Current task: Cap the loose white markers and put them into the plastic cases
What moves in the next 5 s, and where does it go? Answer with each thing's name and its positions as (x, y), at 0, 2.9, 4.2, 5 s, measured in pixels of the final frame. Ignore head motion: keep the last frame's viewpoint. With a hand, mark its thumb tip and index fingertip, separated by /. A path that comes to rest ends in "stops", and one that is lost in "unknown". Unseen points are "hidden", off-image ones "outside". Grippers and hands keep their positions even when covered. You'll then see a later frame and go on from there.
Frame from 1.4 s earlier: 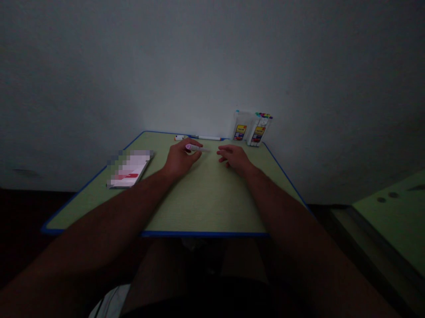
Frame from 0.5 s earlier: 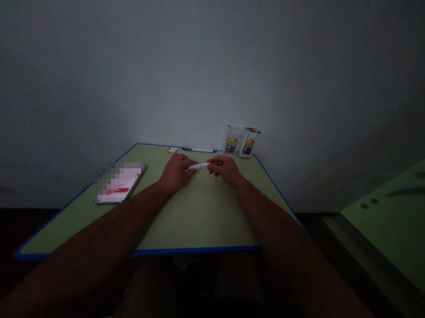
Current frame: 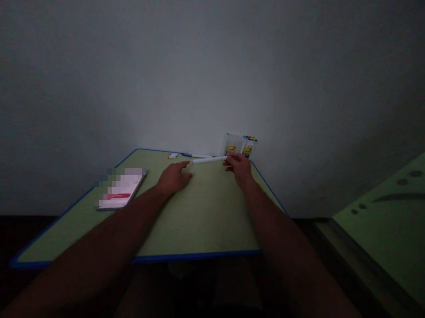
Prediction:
left hand: (190, 174)/(188, 162) (196, 180)/(192, 172) (190, 175)/(183, 170) (190, 175)/(183, 171)

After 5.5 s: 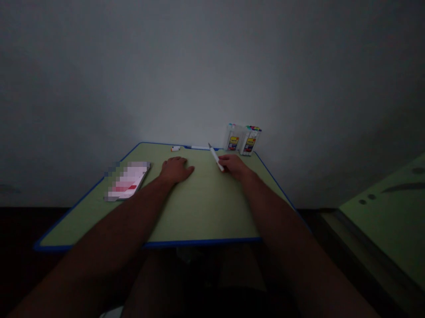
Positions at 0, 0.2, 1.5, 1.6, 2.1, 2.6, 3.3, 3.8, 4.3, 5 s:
white cap with orange end: (175, 149) (175, 149) hidden hidden (190, 164) (192, 170) stops
left hand: (193, 167)/(186, 161) (193, 167)/(185, 161) (180, 159)/(181, 155) (181, 161)/(183, 158) (194, 168)/(192, 164) (193, 165)/(193, 164) (194, 164)/(190, 165) (195, 165)/(195, 165) (194, 165)/(191, 166) (193, 165)/(192, 167)

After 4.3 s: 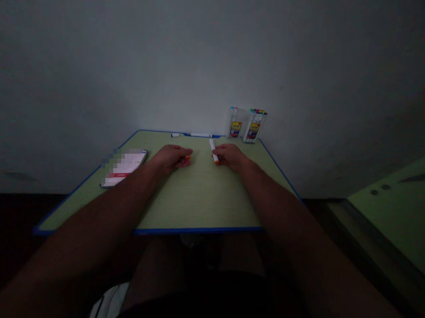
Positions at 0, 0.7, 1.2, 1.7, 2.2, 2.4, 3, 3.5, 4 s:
white marker with orange end: (214, 151) (215, 151) (215, 150) (215, 150) (214, 150) (212, 152) (209, 154) (207, 155) (206, 157)

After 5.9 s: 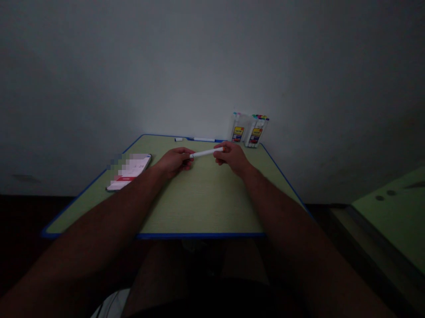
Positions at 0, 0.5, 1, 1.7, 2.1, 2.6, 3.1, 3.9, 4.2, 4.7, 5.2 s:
left hand: (190, 157)/(194, 154) (190, 157)/(194, 155) (193, 155)/(194, 155) (193, 155)/(195, 155) (195, 155)/(195, 155) (195, 157)/(195, 155) (195, 156)/(194, 155) (198, 158)/(197, 155) (200, 158)/(198, 151) (198, 156)/(195, 151) (191, 158)/(191, 154)
right hand: (211, 154)/(215, 149) (211, 155)/(213, 149) (216, 154)/(218, 154) (219, 156)/(218, 155) (219, 156)/(218, 155) (218, 156)/(218, 155) (217, 155)/(218, 154) (220, 154)/(219, 154) (220, 154)/(221, 152) (218, 153)/(221, 152) (209, 156)/(215, 152)

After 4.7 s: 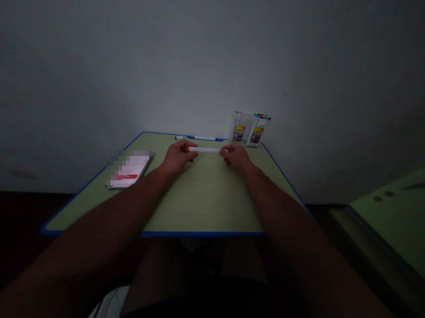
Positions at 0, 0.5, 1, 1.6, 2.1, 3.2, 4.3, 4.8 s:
white marker with orange end: (206, 150) (202, 152) (203, 151) (191, 143) (198, 152) (205, 150) (225, 140) (251, 107)
left hand: (199, 154)/(196, 149) (191, 157)/(192, 152) (198, 154)/(195, 148) (197, 150)/(193, 145) (198, 157)/(198, 153) (195, 155)/(195, 151) (201, 161)/(196, 148) (202, 163)/(198, 155)
right hand: (219, 152)/(222, 151) (210, 155)/(216, 151) (216, 154)/(216, 153) (215, 154)/(213, 151) (208, 158)/(209, 151) (219, 151)/(220, 147) (239, 133)/(242, 133) (270, 98)/(272, 95)

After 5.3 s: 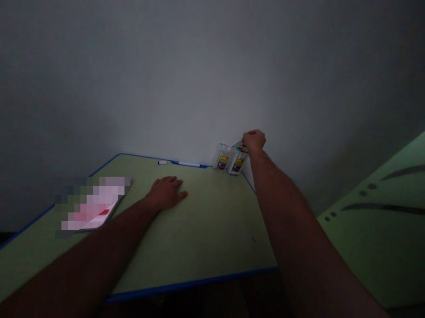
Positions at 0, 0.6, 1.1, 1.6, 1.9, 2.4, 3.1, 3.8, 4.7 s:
white marker with orange end: (234, 145) (227, 152) (225, 153) hidden hidden hidden hidden hidden hidden
white marker with dark blue end: (189, 164) (189, 164) (189, 164) (189, 164) (189, 164) (189, 164) (186, 164) (188, 168) (208, 183)
left hand: (186, 192)/(182, 182) (186, 192)/(182, 182) (186, 192)/(182, 182) (186, 192)/(182, 182) (186, 192)/(182, 182) (178, 186)/(175, 183) (181, 186)/(178, 180) stops
right hand: (246, 136)/(245, 133) (231, 144)/(230, 144) (230, 145)/(231, 145) unknown

